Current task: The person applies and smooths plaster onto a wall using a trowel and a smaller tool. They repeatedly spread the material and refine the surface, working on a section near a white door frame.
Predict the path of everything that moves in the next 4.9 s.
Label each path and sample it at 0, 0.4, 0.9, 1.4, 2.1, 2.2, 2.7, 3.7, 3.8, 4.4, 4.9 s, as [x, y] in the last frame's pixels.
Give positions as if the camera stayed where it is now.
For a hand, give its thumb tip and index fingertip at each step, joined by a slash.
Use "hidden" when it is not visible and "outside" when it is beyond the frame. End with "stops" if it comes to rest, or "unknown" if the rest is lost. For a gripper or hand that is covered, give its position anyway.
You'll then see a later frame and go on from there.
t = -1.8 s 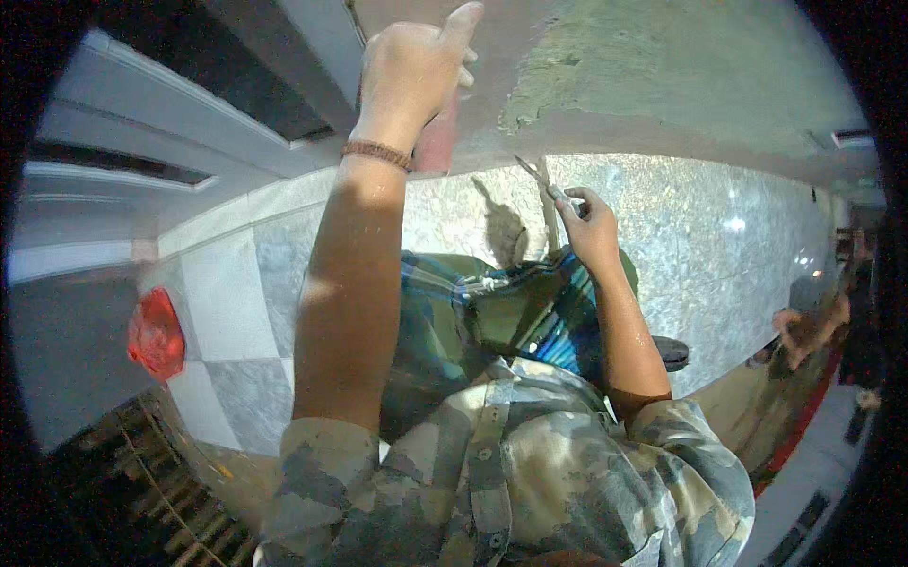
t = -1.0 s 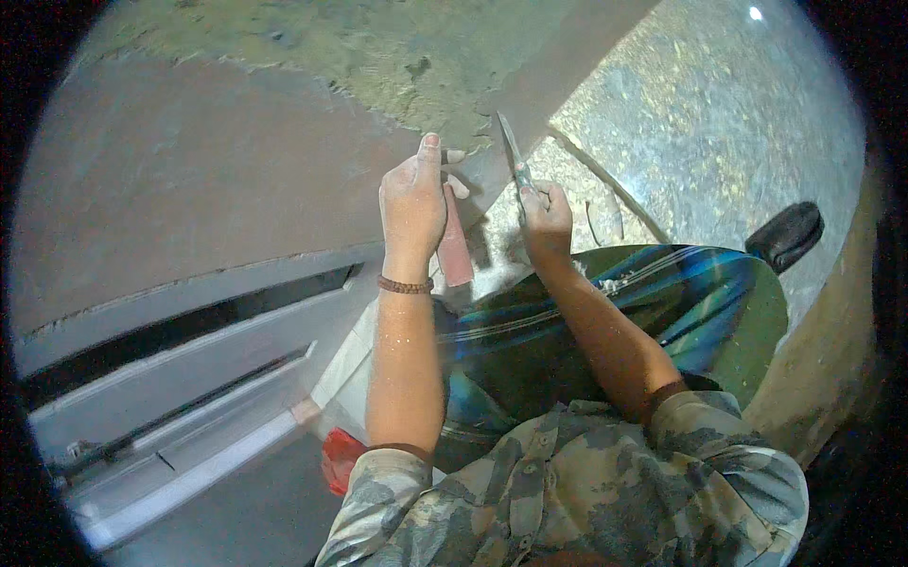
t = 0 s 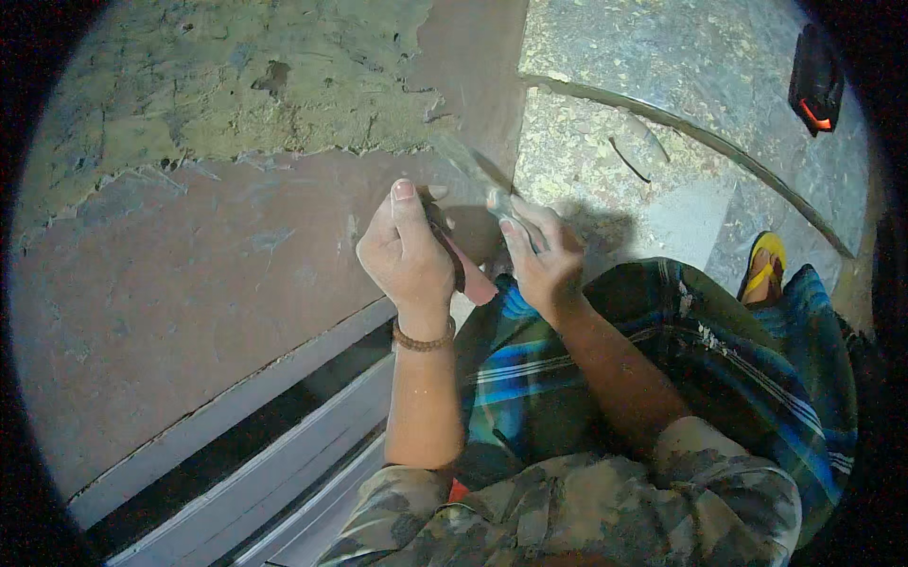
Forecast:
small metal putty knife: [491, 194] [503, 208] [474, 184] [493, 194] [492, 187] [490, 199] [483, 137] [468, 157] stops
left hand: [394, 182]/[437, 194] [400, 183]/[438, 198] [396, 191]/[436, 207] [406, 186]/[438, 207] [410, 183]/[437, 203] [409, 186]/[435, 208] [416, 186]/[444, 202] [425, 197]/[445, 210] [425, 199]/[445, 211] [426, 189]/[443, 203] [426, 186]/[441, 204]
right hand: [505, 221]/[513, 197] [494, 215]/[501, 193] [494, 228]/[499, 206] [496, 212]/[504, 190] [505, 218]/[514, 207] [501, 211]/[509, 197] [498, 168]/[503, 157] [486, 198]/[493, 173] [486, 194]/[493, 168] [490, 198]/[495, 177] [491, 203]/[490, 177]

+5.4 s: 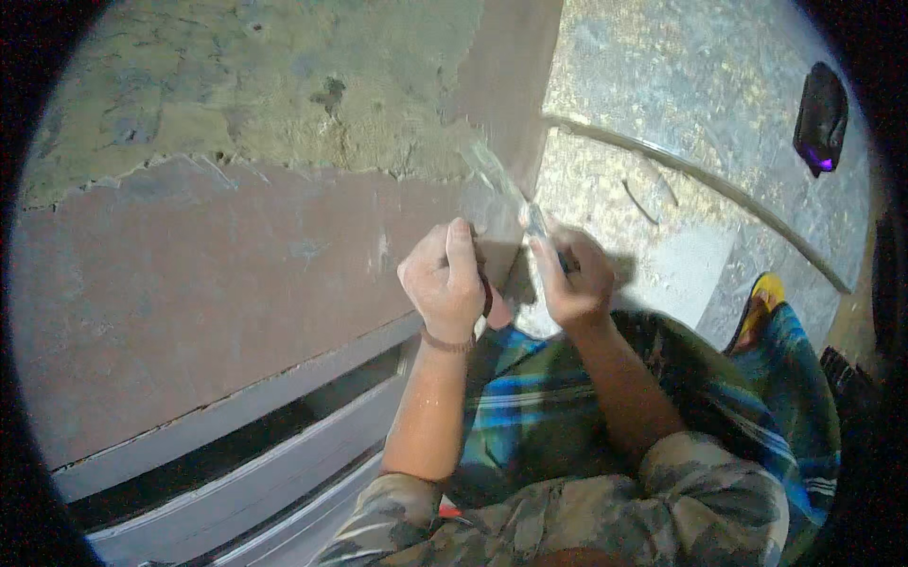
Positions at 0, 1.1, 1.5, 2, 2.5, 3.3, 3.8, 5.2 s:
small metal putty knife: [522, 210] [512, 176] [519, 183] [551, 167] [517, 111] [490, 149] [483, 115] [527, 148]
scraper with reddish handle: [494, 303] [496, 301] [497, 301] [500, 316] [560, 245] [551, 215] [543, 220] [556, 224]
left hand: [458, 221]/[469, 240] [458, 213]/[476, 231] [466, 210]/[475, 228] [491, 213]/[495, 224] [525, 211]/[528, 205] [520, 207]/[528, 204] [493, 218]/[509, 207] [511, 224]/[522, 216]
right hand: [527, 232]/[533, 206] [522, 195]/[529, 197] [541, 221]/[540, 214] [565, 185]/[570, 168] [538, 105]/[530, 84] [494, 147]/[501, 127] [484, 119]/[494, 95] [538, 143]/[539, 132]

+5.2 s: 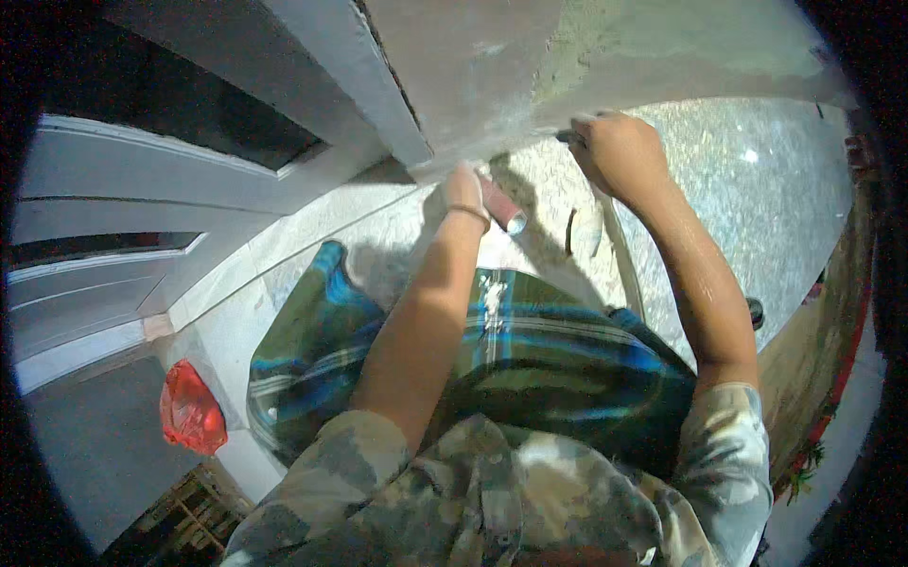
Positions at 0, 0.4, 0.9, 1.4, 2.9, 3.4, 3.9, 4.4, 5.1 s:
small metal putty knife: [560, 136] [562, 128] [570, 118] [612, 117] [599, 193] [563, 125] [573, 138] [568, 145] [551, 122]
scraper with reddish handle: [495, 197] [508, 209] [520, 210] [516, 207] [456, 102] [488, 25] [493, 52] [480, 50] [490, 51]
left hand: [467, 164]/[479, 168] [482, 168]/[494, 179] [503, 170]/[511, 175] [500, 163]/[510, 166] [493, 96]/[512, 70] outside [531, 24]/[538, 11] [524, 18]/[537, 1] [534, 31]/[539, 10]
right hand: [572, 142]/[576, 138] [571, 141]/[572, 132] [581, 127]/[580, 118] [624, 126]/[635, 117] [556, 197]/[553, 202] [522, 125]/[518, 138] [519, 127]/[512, 141] [516, 128]/[503, 137] [494, 121]/[487, 137]

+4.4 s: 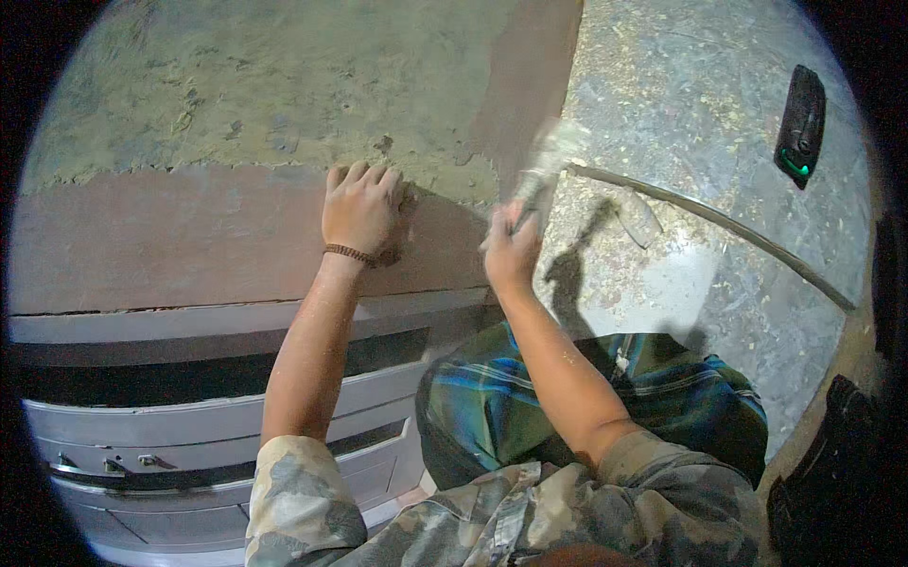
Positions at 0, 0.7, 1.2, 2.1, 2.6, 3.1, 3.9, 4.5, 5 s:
small metal putty knife: [533, 180] [512, 180] [525, 178] [482, 190] [488, 178] [489, 183] [540, 196] [474, 194] [473, 196]
right hand: [493, 212]/[500, 222] [484, 222]/[496, 231] [489, 215]/[498, 227] [466, 221]/[483, 230] [470, 215]/[486, 223] [478, 216]/[496, 220] [487, 217]/[500, 225] [465, 232]/[488, 230] [465, 233]/[487, 232]

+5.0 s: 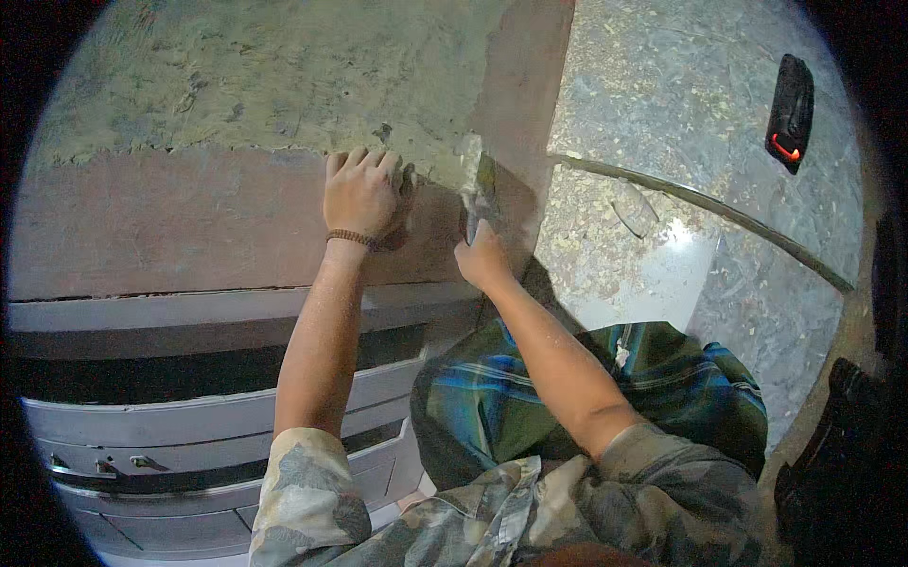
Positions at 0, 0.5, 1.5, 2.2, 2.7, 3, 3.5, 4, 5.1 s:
small metal putty knife: [471, 191] [475, 193] [481, 180] [481, 179] [492, 172] [511, 167] [512, 163] [494, 166] [488, 172]
left hand: [403, 173]/[392, 159] [406, 172]/[392, 162] [406, 169]/[391, 165] [407, 167]/[387, 162] [401, 164]/[384, 163] [401, 164]/[385, 163] [400, 168]/[384, 158] [394, 161]/[382, 152] [406, 185]/[392, 184]
right hand: [464, 229]/[485, 228] [467, 220]/[485, 229] [467, 226]/[485, 223] [466, 226]/[483, 227] [463, 218]/[483, 218] [464, 217]/[484, 221] [472, 210]/[487, 220] [463, 222]/[480, 225] [483, 209]/[505, 200]

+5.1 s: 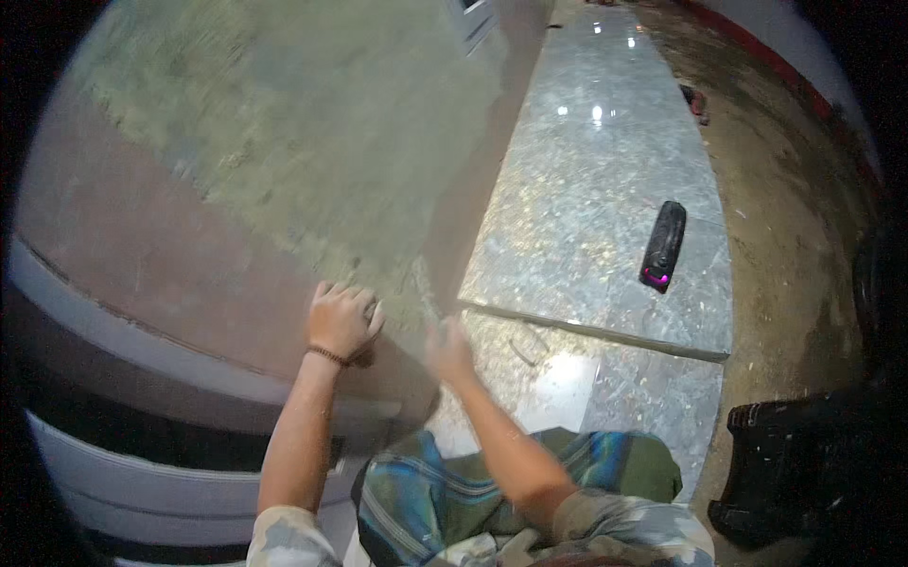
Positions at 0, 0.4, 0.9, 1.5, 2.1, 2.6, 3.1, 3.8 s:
small metal putty knife: [430, 303] [465, 294] [459, 301] [429, 288] [424, 281] [436, 288] [440, 303] [439, 327]
scraper with reddish handle: hidden [345, 392] hidden hidden hidden hidden [304, 379] [298, 374]
left hand: [379, 304]/[367, 301] [332, 351]/[329, 349] [279, 346]/[274, 343] [278, 344]/[276, 349] [284, 343]/[277, 349] [278, 348]/[275, 350] [284, 361]/[281, 357] [269, 354]/[262, 346]
right hand: [426, 332]/[439, 327] [468, 315]/[476, 316] [462, 311]/[474, 303] [437, 298]/[447, 291] [436, 276]/[448, 267] [444, 294]/[454, 285] [443, 316]/[452, 304] [442, 339]/[448, 332]

